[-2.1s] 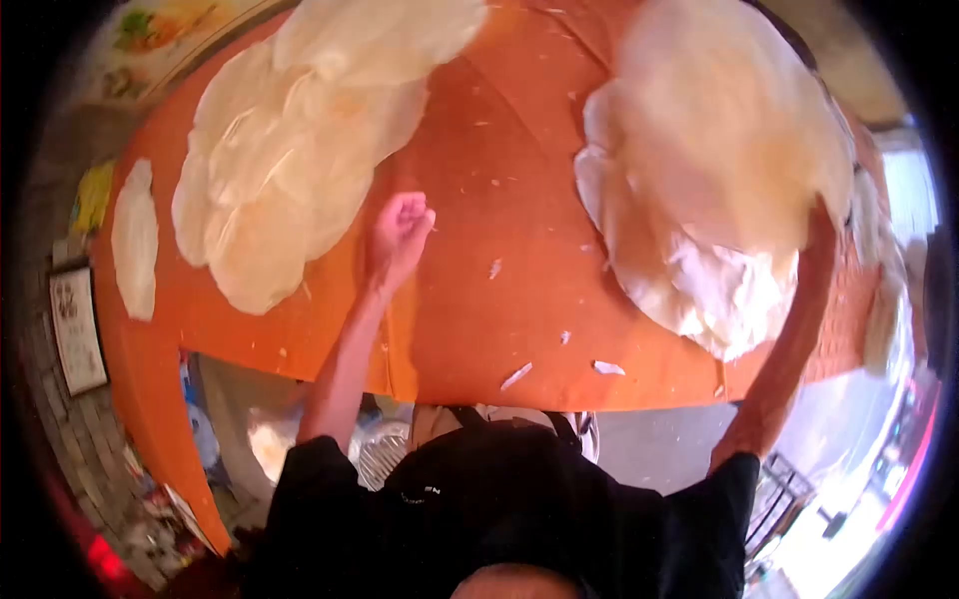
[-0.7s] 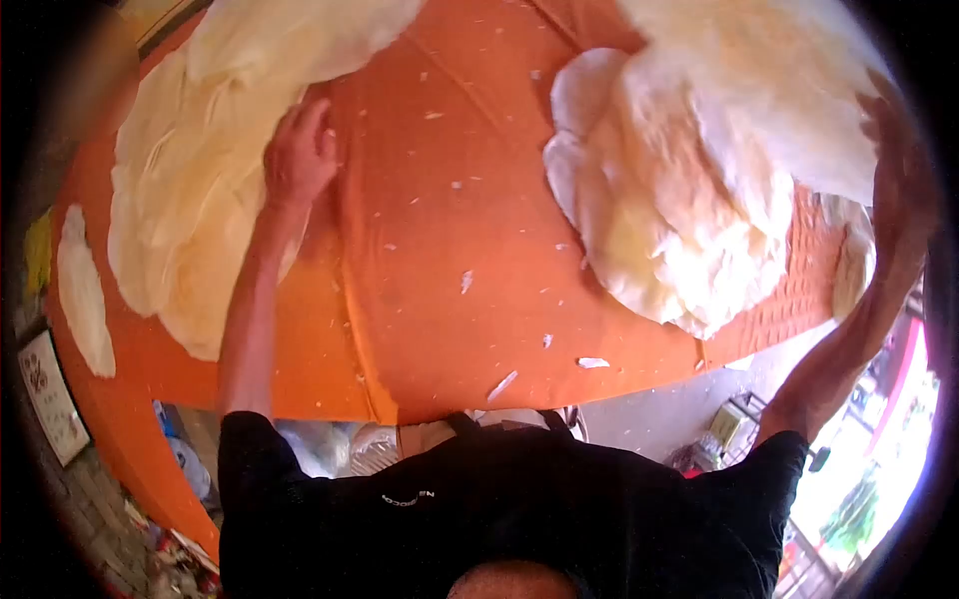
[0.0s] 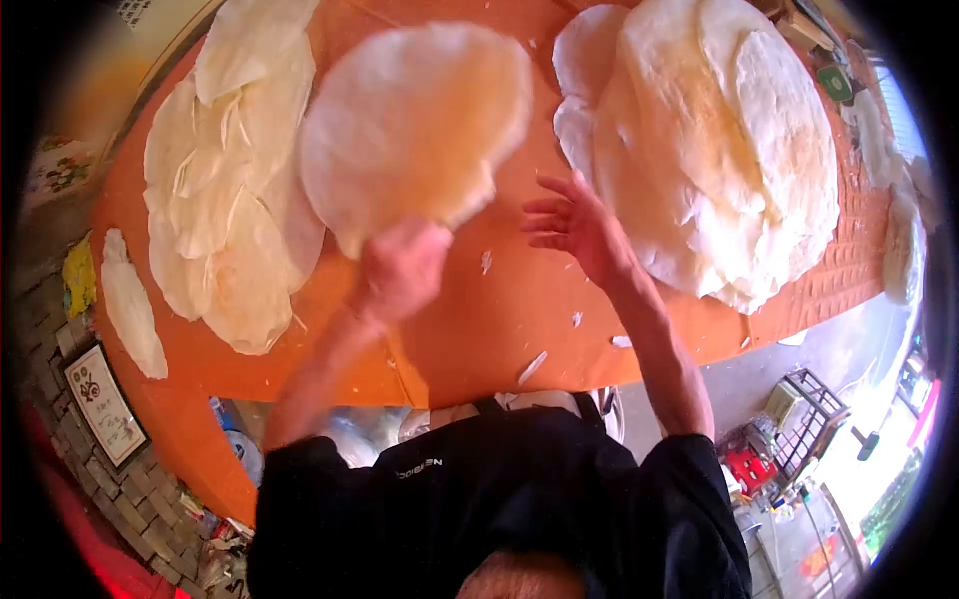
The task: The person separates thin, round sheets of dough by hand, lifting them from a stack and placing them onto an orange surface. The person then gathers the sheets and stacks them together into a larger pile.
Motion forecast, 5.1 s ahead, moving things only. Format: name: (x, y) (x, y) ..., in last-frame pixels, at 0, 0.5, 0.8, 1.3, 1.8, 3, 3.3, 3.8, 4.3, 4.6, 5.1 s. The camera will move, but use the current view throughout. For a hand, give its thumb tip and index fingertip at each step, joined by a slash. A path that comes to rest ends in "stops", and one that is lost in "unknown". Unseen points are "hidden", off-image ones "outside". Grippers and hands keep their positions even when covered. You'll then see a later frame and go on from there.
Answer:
thin round dough sheet: hidden hidden (533, 191) (592, 258) (861, 244) hidden hidden hidden hidden hidden hidden
thin round dough sheet: (415, 132) (435, 191) (430, 194) (424, 222) (409, 250) (745, 134) (745, 134) (745, 134) (745, 134) (745, 134) hidden
thin round dough sheet: hidden hidden hidden hidden hidden (250, 47) (250, 47) (257, 35) (411, 191) (449, 203) (705, 117)
left hand: (431, 233)/(430, 237) (519, 269)/(492, 228) (519, 257)/(501, 224) (370, 269)/(388, 246) (295, 272)/(306, 242) (382, 195)/(380, 182) (281, 124)/(276, 115) (252, 64)/(251, 61) (437, 289)/(437, 274) (295, 192)/(273, 166) (269, 173)/(265, 149)
right hand: (575, 176)/(542, 186) (548, 194)/(515, 197) (530, 213)/(505, 213) (634, 259)/(621, 256) unknown

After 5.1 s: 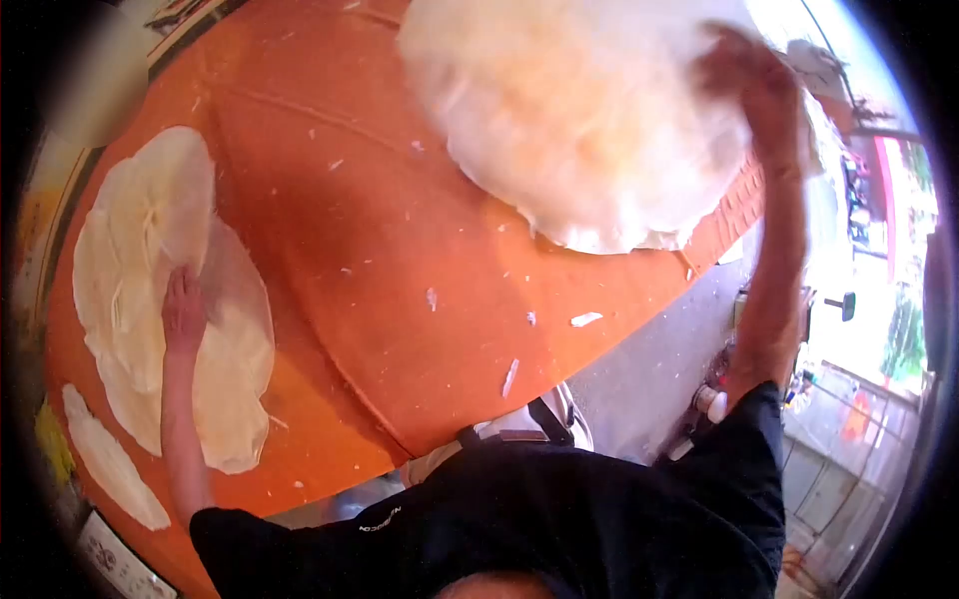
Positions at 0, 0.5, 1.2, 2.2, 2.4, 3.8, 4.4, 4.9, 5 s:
thin round dough sheet: (577, 97) (615, 122) (615, 122) (615, 122) (615, 122) (615, 122) hidden hidden hidden
thin round dough sheet: hidden hidden hidden (394, 286) (406, 309) (556, 245) (585, 159) (729, 176) (729, 176)
thin round dough sheet: (177, 202) (152, 213) (334, 311) (314, 311) (316, 318) (328, 352) (323, 350) (553, 249) (545, 248)
left hand: (195, 288)/(185, 265) (174, 304)/(176, 300) (430, 366)/(383, 328) (376, 343)/(379, 333) (346, 341)/(358, 334) (211, 432)/(190, 385) (195, 426)/(175, 383) (605, 354)/(623, 319) (614, 359)/(631, 320)
right hand: (719, 59)/(711, 47) (654, 152)/(656, 129) (437, 257)/(393, 271) (387, 314)/(388, 307) (423, 304)/(418, 300) (603, 238)/(598, 207) (688, 118)/(690, 116) (666, 241)/(605, 224) (638, 245)/(606, 224)

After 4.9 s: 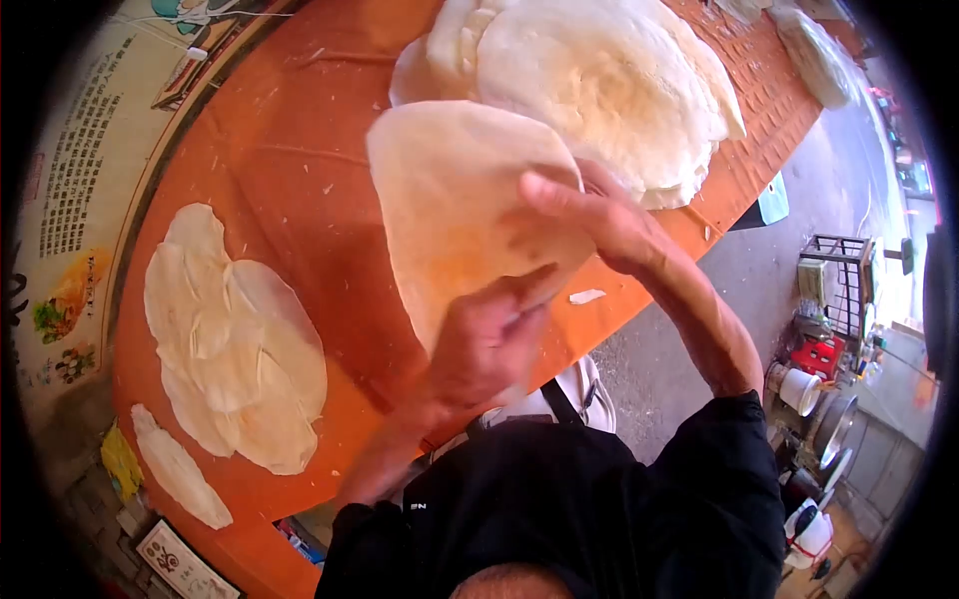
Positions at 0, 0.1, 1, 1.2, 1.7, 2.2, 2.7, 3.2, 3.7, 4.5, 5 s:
thin round dough sheet: (472, 217) (476, 218) (491, 84) stops
thin round dough sheet: hidden hidden (186, 319) (186, 319) (186, 319) (269, 298) (305, 289) (303, 292) (295, 334) (312, 286) (412, 229)
thin round dough sheet: hidden hidden (205, 369) (205, 369) (205, 369) (212, 373) (225, 363) stops
thin round dough sheet: hidden hidden (241, 338) (241, 338) (251, 347) (321, 353) (370, 356) (387, 360) stops
thin round dough sheet: (273, 419) (273, 419) (273, 419) (273, 419) (273, 419) (283, 441) (262, 428) stops
left hand: (533, 312)/(548, 273) (559, 320)/(571, 274) (304, 347)/(277, 333) (268, 358)/(246, 346) (236, 370)/(232, 369) (361, 365)/(355, 373) (298, 353)/(280, 345) (282, 365)/(290, 371) (295, 361)/(304, 364) (352, 346)/(355, 341) (307, 324)/(299, 317)
right hand: (534, 176)/(507, 181) (529, 191)/(518, 181) (488, 188)/(480, 167) (393, 281)/(397, 270) (278, 327)/(293, 330) (377, 277)/(387, 289) (391, 299)/(391, 289) (402, 261)/(412, 246) (341, 325)/(343, 320) (404, 273)/(395, 268) (471, 163)/(461, 148)

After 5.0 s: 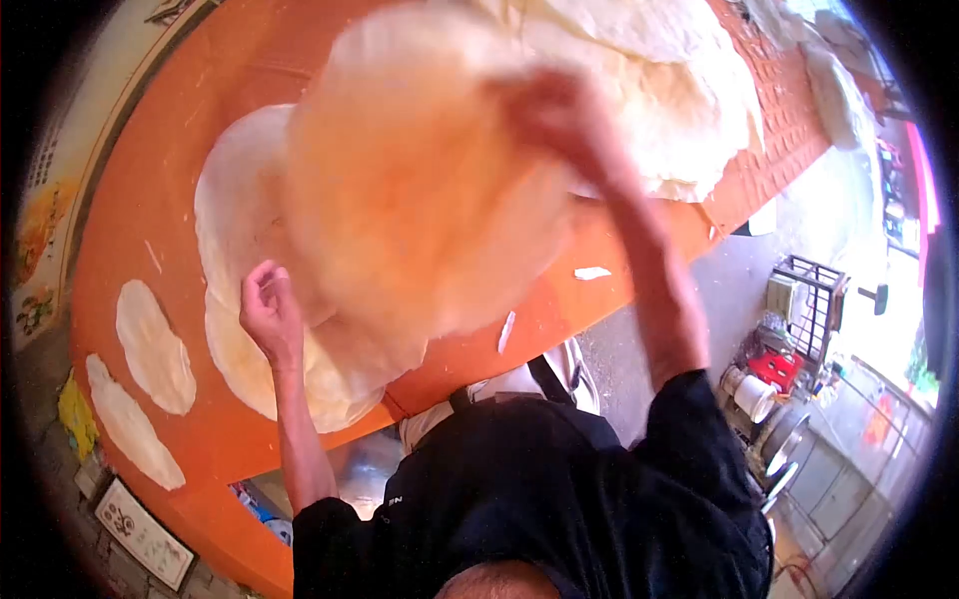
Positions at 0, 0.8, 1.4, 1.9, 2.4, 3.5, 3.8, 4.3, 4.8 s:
thin round dough sheet: (427, 172) (610, 70) (610, 70) (610, 70) (610, 70) (610, 70) (610, 70) (610, 70) hidden
thin round dough sheet: (247, 187) (274, 221) (260, 223) (247, 239) (173, 287) (367, 183) (356, 191) (753, 26) (623, 96)
thin round dough sheet: hidden hidden hidden (308, 216) (330, 221) hidden hidden hidden hidden
thin round dough sheet: (372, 319) (372, 319) (372, 319) (372, 319) (393, 333) (389, 318) (386, 326) hidden hidden
thin round dough sheet: (292, 359) (292, 359) (292, 359) (292, 359) (292, 359) (312, 340) (314, 351) (322, 300) (304, 319)
left hand: (284, 271)/(275, 262) (354, 241)/(341, 228) (315, 189)/(313, 182) (244, 226)/(259, 222) (93, 306)/(104, 292) (267, 376)/(248, 379) (264, 375)/(270, 358) (257, 395)/(262, 374) (265, 399)/(252, 369)
right hand: (524, 109)/(513, 91) (439, 218)/(440, 206) (331, 160)/(327, 170) (337, 184)/(336, 202) (427, 169)/(436, 173) (462, 168)/(465, 163) (444, 180)/(456, 189) unknown

